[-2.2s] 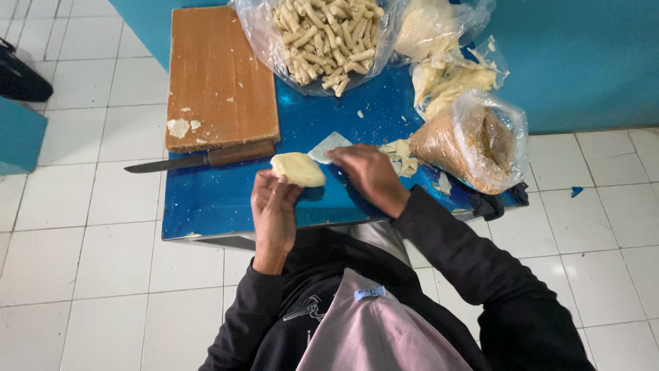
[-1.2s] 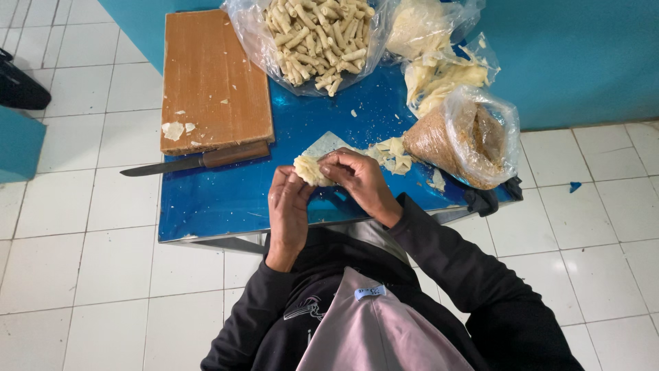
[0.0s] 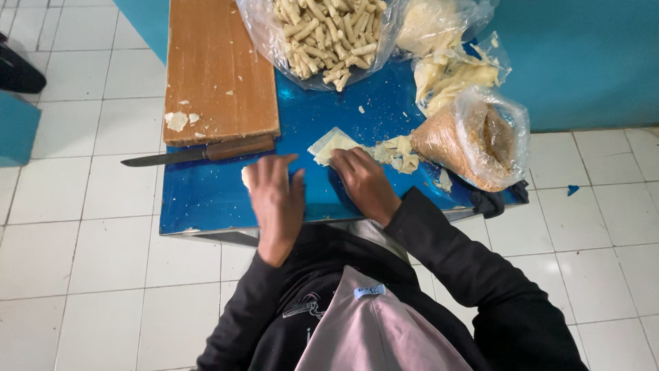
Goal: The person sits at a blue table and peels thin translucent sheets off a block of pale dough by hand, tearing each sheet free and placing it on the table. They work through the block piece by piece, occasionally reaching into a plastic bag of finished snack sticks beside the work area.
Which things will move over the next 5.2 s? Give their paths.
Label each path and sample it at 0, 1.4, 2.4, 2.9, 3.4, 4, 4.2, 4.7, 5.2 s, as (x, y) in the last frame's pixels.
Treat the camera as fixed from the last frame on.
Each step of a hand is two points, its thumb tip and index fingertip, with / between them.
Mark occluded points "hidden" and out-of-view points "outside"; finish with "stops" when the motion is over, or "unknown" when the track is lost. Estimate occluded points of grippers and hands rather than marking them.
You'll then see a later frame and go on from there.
stack of pale dough sheets: (247, 177) (262, 183) stops
left hand: (302, 172)/(294, 154) (329, 175)/(330, 153) (333, 176)/(331, 156) (329, 177)/(329, 157) (319, 165)/(305, 152) (321, 164)/(316, 159) (322, 158)/(319, 158) (332, 165)/(325, 150) (332, 165)/(332, 149)
right hand: (338, 168)/(333, 154) (437, 89)/(415, 98) (358, 149)/(328, 130) (369, 141)/(339, 123) (496, 137)/(489, 141) (493, 151)/(489, 150) (481, 127)/(486, 132) (341, 157)/(336, 155) (373, 171)/(358, 156)

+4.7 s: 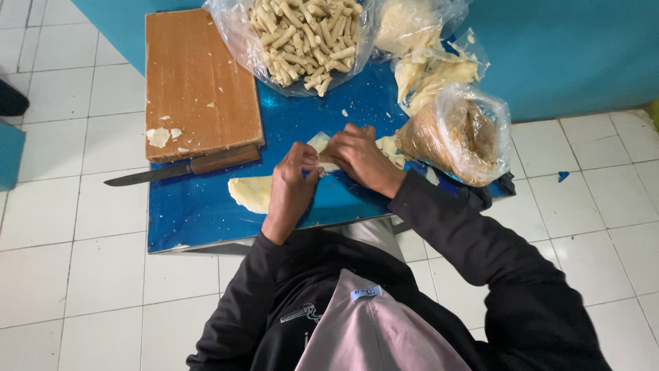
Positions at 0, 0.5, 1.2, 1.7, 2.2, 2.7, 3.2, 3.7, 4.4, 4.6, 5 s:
thin dough sheet: (324, 155) (328, 153) (327, 152) (325, 151) (324, 154) (325, 152) (322, 150) (319, 143) (319, 137) (320, 137) (329, 81)
left hand: (321, 169)/(313, 155) (322, 169)/(320, 153) (318, 167)/(322, 156) (321, 156)/(318, 156) (321, 166)/(319, 157) (320, 159)/(321, 150) (321, 159)/(319, 146) (313, 161)/(308, 139) (311, 169)/(313, 149) (309, 174)/(314, 155) (310, 173)/(314, 158)
right hand: (330, 160)/(325, 159) (363, 172)/(347, 158) (342, 170)/(339, 155) (332, 151)/(335, 149) (329, 162)/(329, 156) (329, 152)/(328, 150) (326, 151)/(327, 147) (334, 149)/(327, 141) (338, 143)/(322, 134) (326, 140)/(315, 130) (336, 78)/(329, 69)

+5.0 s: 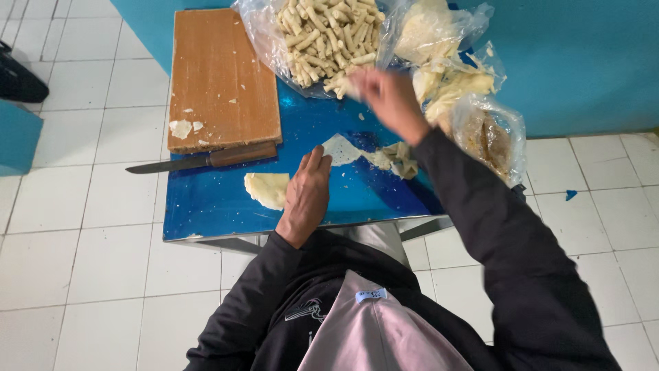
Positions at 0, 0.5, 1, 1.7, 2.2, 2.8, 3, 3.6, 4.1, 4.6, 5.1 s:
left hand: (322, 173)/(328, 159) (324, 165)/(321, 151) (320, 159)/(317, 148) (325, 151)/(321, 134) (335, 163)/(335, 144) (329, 157)/(335, 148) (334, 163)/(337, 150) (331, 150)/(332, 149) (330, 149)/(330, 144) (330, 155)/(332, 142) (327, 141)/(327, 138)
right hand: (355, 82)/(348, 74) (484, 131)/(481, 133) (487, 160)/(483, 160) (330, 153)/(334, 152) (380, 155)/(352, 147) (352, 162)/(351, 151) (348, 159)/(346, 154) (341, 155)/(338, 151) (340, 153)/(341, 148) (343, 148)/(343, 142) (350, 142)/(343, 136)

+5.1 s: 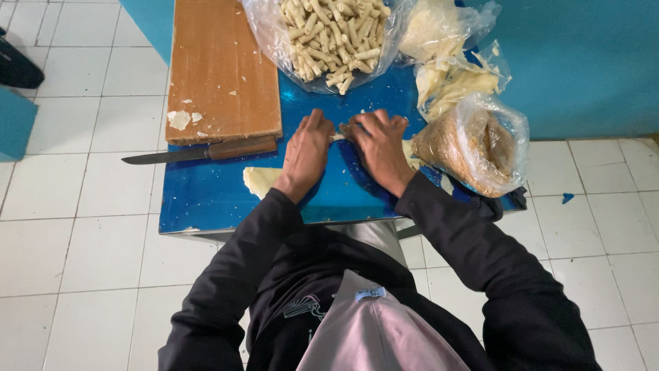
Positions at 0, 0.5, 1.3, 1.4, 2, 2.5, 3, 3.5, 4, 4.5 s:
stack of pale dough sheets: (262, 180) (262, 180) (274, 187) (276, 187) (277, 181) (293, 160) (310, 157) (292, 161) (278, 168) (271, 172)
thin dough sheet: (338, 136) (336, 132) (334, 132) (336, 141) (332, 121) hidden hidden hidden hidden hidden
thin dough sheet: hidden hidden hidden hidden hidden hidden hidden (349, 136) (340, 155) (340, 155)
left hand: (327, 137)/(328, 134) (307, 146)/(307, 138) (266, 184)/(247, 176) (267, 181)/(250, 177) (270, 174)/(257, 167) (279, 163)/(279, 151) (302, 161)/(301, 154) (274, 162)/(276, 156) (264, 166)/(261, 159) (334, 181)/(332, 149)
right hand: (350, 139)/(343, 133) (351, 133)/(338, 123) (343, 134)/(340, 133) (344, 142)/(340, 138) (345, 117)/(336, 122) (345, 50)/(341, 31) (323, 156)/(319, 150) (371, 126)/(367, 122) (377, 132)/(364, 125) (478, 97)/(455, 87)

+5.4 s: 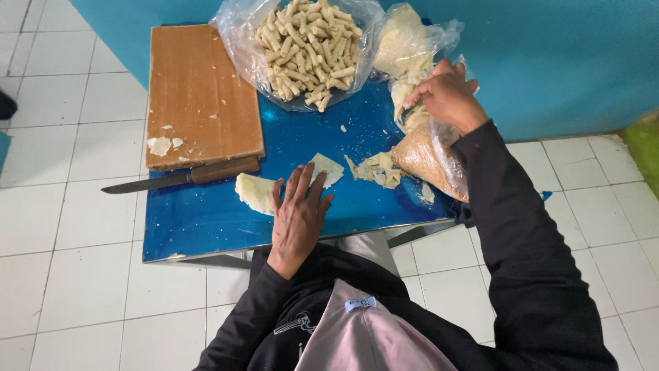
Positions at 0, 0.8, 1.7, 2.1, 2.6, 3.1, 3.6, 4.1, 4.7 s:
left hand: (331, 196)/(322, 173) (329, 198)/(323, 176) (306, 185)/(291, 173) (304, 183)/(298, 176) (307, 178)/(303, 165) (324, 188)/(316, 166) (319, 181)/(319, 166) (325, 188)/(332, 166) (326, 191)/(321, 171)
right hand: (431, 96)/(410, 103) (347, 170)/(316, 158) (474, 151)/(466, 153) (473, 163)/(471, 164) (340, 162)/(337, 164) (360, 183)/(330, 169) (367, 190)/(345, 175) (346, 179)/(336, 159) (337, 174)/(331, 164)

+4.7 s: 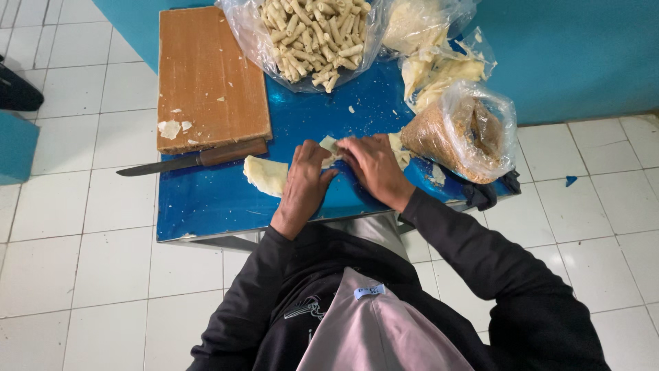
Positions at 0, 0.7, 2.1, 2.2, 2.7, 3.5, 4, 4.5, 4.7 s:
stack of pale dough sheets: (266, 175) (266, 175) (266, 175) (266, 175) (266, 175) (280, 174) (303, 143) (308, 152) (300, 153)
thin dough sheet: (329, 151) (329, 152) (329, 144) (326, 144) (325, 135) (325, 78) hidden hidden hidden
thin dough sheet: hidden hidden hidden hidden hidden hidden hidden (324, 158) (324, 139)
left hand: (334, 174)/(329, 154) (326, 162)/(325, 152) (324, 148)/(324, 146) (325, 154)/(325, 140) (312, 143)/(310, 132) (274, 167)/(255, 159) (296, 146)/(295, 144) (292, 149)/(295, 146) (293, 152)/(289, 150)
right hand: (345, 156)/(339, 146) (337, 158)/(337, 150) (337, 148)/(338, 141) (340, 146)/(339, 139) (347, 142)/(330, 129) (332, 75)/(327, 64) (304, 153)/(311, 135) (323, 145)/(321, 148) (339, 137)/(338, 138)

